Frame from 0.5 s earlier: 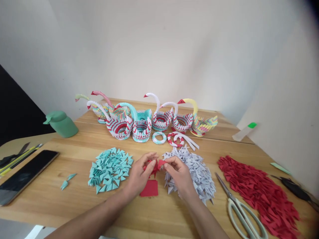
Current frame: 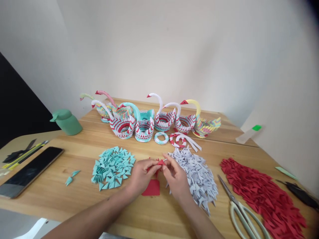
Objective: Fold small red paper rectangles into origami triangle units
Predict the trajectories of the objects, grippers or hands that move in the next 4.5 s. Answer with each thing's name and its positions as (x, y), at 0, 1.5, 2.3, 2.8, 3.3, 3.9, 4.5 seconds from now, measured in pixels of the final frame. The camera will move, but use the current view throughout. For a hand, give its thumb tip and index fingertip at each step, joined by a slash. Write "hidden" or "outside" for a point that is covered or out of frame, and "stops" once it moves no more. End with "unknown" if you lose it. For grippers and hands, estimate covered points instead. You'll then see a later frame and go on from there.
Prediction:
small red origami paper: (160, 163) (160, 168) (160, 171) (159, 172) (164, 168) (162, 168) (161, 166)
right hand: (163, 166)/(162, 156) (163, 165)/(162, 167) (163, 166)/(162, 171) (161, 167)/(161, 171) (166, 164)/(166, 169) (164, 164)/(164, 168) (164, 164)/(163, 168)

